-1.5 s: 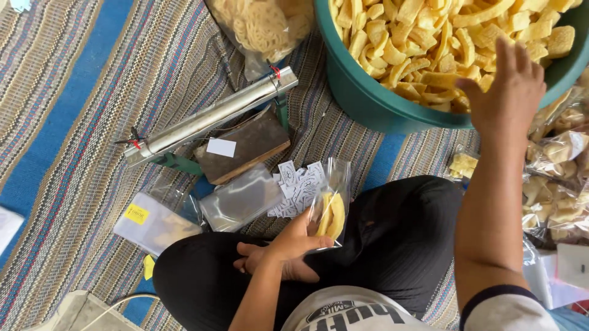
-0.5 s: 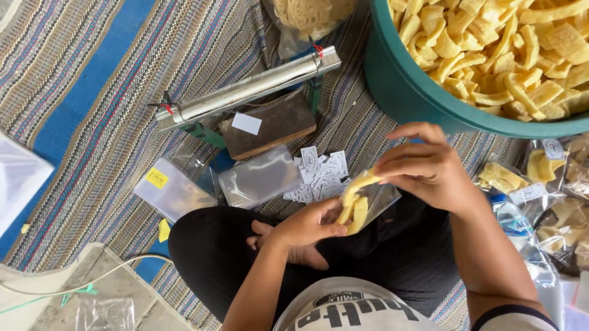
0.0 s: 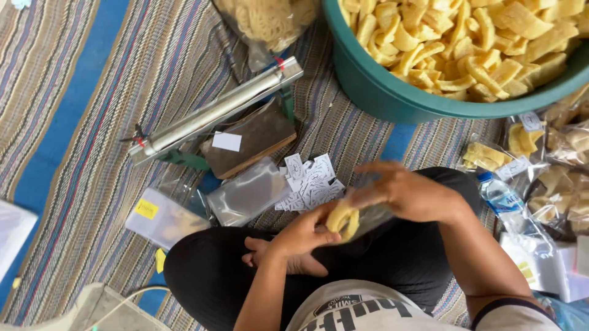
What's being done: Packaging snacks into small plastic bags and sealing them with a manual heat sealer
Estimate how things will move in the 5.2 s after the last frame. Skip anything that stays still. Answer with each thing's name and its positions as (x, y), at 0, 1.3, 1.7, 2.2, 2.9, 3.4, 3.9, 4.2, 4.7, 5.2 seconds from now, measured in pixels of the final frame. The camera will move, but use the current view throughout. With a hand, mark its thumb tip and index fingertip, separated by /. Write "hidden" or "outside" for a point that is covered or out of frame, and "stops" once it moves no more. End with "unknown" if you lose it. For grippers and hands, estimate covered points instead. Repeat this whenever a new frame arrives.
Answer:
small clear plastic bag of yellow crackers: (354, 219) (306, 201) (316, 198) (312, 196) (325, 201) (256, 188) (259, 186) (266, 191) (302, 199) (301, 204)
wide yellow cracker: hidden (495, 73) (413, 93) (447, 84) hidden hidden hidden hidden hidden hidden
small yellow cracker: hidden hidden hidden hidden (315, 182) (248, 175) (244, 171) (255, 177) hidden hidden
white printed paper label: hidden hidden hidden hidden hidden hidden (316, 159) (314, 165) (306, 183) (297, 177)
left hand: (341, 242)/(342, 207) (304, 214)/(300, 188) (318, 216)/(310, 188) (311, 210)/(305, 183) (316, 211)/(311, 183) (249, 191)/(245, 174) (239, 190)/(245, 172) (279, 203)/(256, 171) (311, 210)/(290, 172) (310, 212)/(292, 173)
right hand: (374, 201)/(349, 206) (498, 58)/(522, 26) (446, 71)/(451, 64) (448, 88)/(448, 71) (318, 178)/(327, 180) (333, 156)/(313, 139) (324, 158)/(327, 155) (317, 159)/(312, 155) (312, 178)/(308, 176) (302, 199)/(303, 192)

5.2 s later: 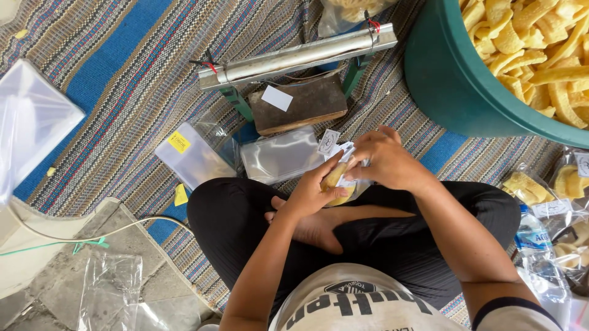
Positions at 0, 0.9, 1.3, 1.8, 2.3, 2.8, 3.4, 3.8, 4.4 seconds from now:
small clear plastic bag of yellow crackers: (342, 182) (352, 180) (354, 187) (350, 166) (342, 151) (330, 113) stops
white printed paper label: (348, 154) (357, 181) (354, 195) (353, 165) (346, 149) (334, 102) (331, 97) stops
left hand: (348, 193)/(341, 150) (342, 186)/(342, 183) (329, 192)/(327, 197) (334, 175)/(340, 166) (320, 141)/(317, 141) (298, 87)/(297, 90) (295, 80)/(295, 81) stops
right hand: (347, 177)/(350, 172) (369, 187)/(365, 185) (394, 180)/(387, 186) (371, 166)/(369, 158) (367, 128)/(368, 130) (360, 70)/(360, 73) (358, 62)/(357, 67) stops

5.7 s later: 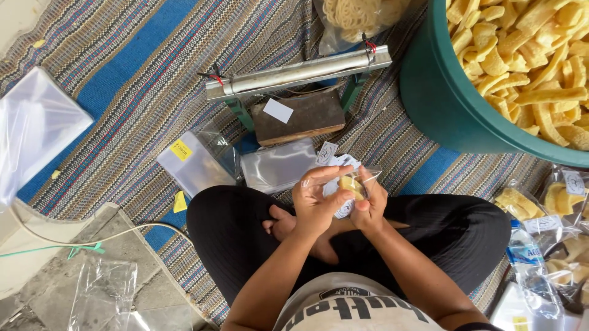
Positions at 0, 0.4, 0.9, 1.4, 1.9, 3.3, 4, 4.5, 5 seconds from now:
small clear plastic bag of yellow crackers: (348, 188) (346, 193) (356, 202) (349, 198) (347, 199) (348, 195) (346, 197) (345, 189) (395, 275)
left hand: (355, 195)/(337, 169) (353, 187)/(338, 166) (347, 197)/(351, 189) (357, 191)/(356, 185) (357, 191)/(360, 185) (350, 186)/(355, 184) (354, 190)/(354, 186) (335, 182)/(336, 170) (420, 304)/(407, 260)
right hand: (368, 209)/(362, 168) (370, 211)/(358, 164) (367, 187)/(365, 186) (367, 182)/(360, 182) (368, 180)/(363, 180) (369, 180)/(362, 177) (369, 180)/(364, 185) (352, 225)/(369, 153) (415, 276)/(419, 251)

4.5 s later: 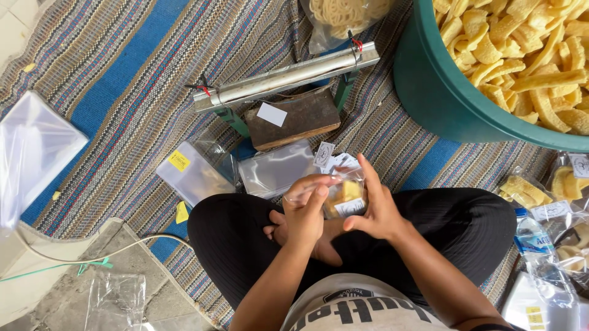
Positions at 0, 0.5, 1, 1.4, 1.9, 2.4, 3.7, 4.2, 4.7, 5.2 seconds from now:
small clear plastic bag of yellow crackers: (341, 193) (392, 282) (381, 274) (380, 272) (398, 269) (397, 270) (389, 271) (425, 151) (386, 159) hidden
white printed paper label: (350, 207) hidden hidden hidden (361, 232) (361, 235) hidden (434, 157) (396, 157) hidden
left hand: (331, 186)/(330, 174) (417, 313)/(400, 270) (407, 299)/(389, 264) (407, 291)/(392, 261) (408, 319)/(411, 310) (412, 319)/(406, 304) (395, 258)/(389, 253) (300, 183)/(298, 167) (293, 181)/(290, 168) (293, 178)/(292, 173)
right hand: (350, 230)/(363, 154) (415, 280)/(416, 255) (412, 282)/(410, 259) (413, 280)/(412, 256) (424, 302)/(442, 294) (429, 303)/(435, 289) (415, 244)/(391, 204) (433, 166)/(447, 131) (399, 167)/(403, 145) (546, 181)/(538, 147)

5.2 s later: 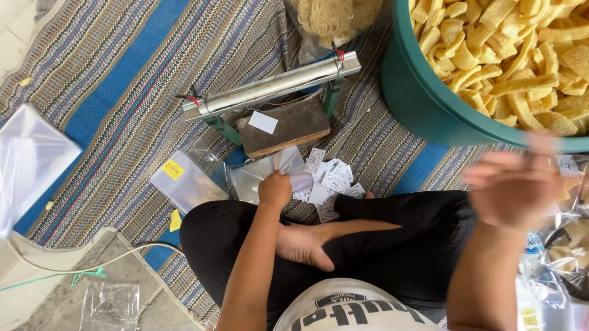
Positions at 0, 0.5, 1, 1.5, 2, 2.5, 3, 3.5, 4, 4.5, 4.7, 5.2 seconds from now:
left hand: (287, 185)/(287, 179) (293, 178)/(287, 180) (288, 173)/(288, 175) stops
right hand: (525, 180)/(516, 147) (364, 195)/(364, 181) (364, 196)/(361, 180) (364, 197)/(360, 180) (364, 197)/(360, 180) (364, 197)/(360, 180) (364, 197)/(360, 181) (373, 192)/(375, 178) (425, 177)/(440, 168) (430, 178)/(441, 196) (431, 173)/(443, 195) (431, 177)/(440, 181)

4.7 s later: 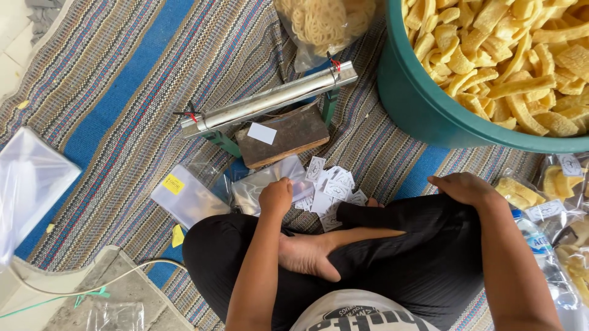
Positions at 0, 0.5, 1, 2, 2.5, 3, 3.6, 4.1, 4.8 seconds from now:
small clear plastic bag: (271, 180) (272, 180) (273, 179) (340, 205) (350, 220) (353, 221) (357, 220) (359, 206) (349, 202)
long yellow cracker pieces: (521, 86) (521, 86) (521, 86) (521, 86) (521, 86) (509, 88) (534, 96) (374, 188) (367, 186)
left hand: (288, 182)/(289, 183) (288, 182)/(290, 184) (288, 181)/(290, 183) (348, 216)/(334, 201) (342, 225)/(341, 225) (342, 227)/(341, 226) (349, 224)/(348, 223) (360, 211)/(357, 209) (352, 214)/(351, 212)
right hand: (428, 177)/(442, 198) (429, 181)/(438, 184) (427, 183)/(436, 196) (357, 211)/(357, 210) (452, 163)/(442, 164) (513, 101)/(508, 79) (561, 85)/(586, 64) (370, 204)/(375, 189) (379, 194)/(375, 175)

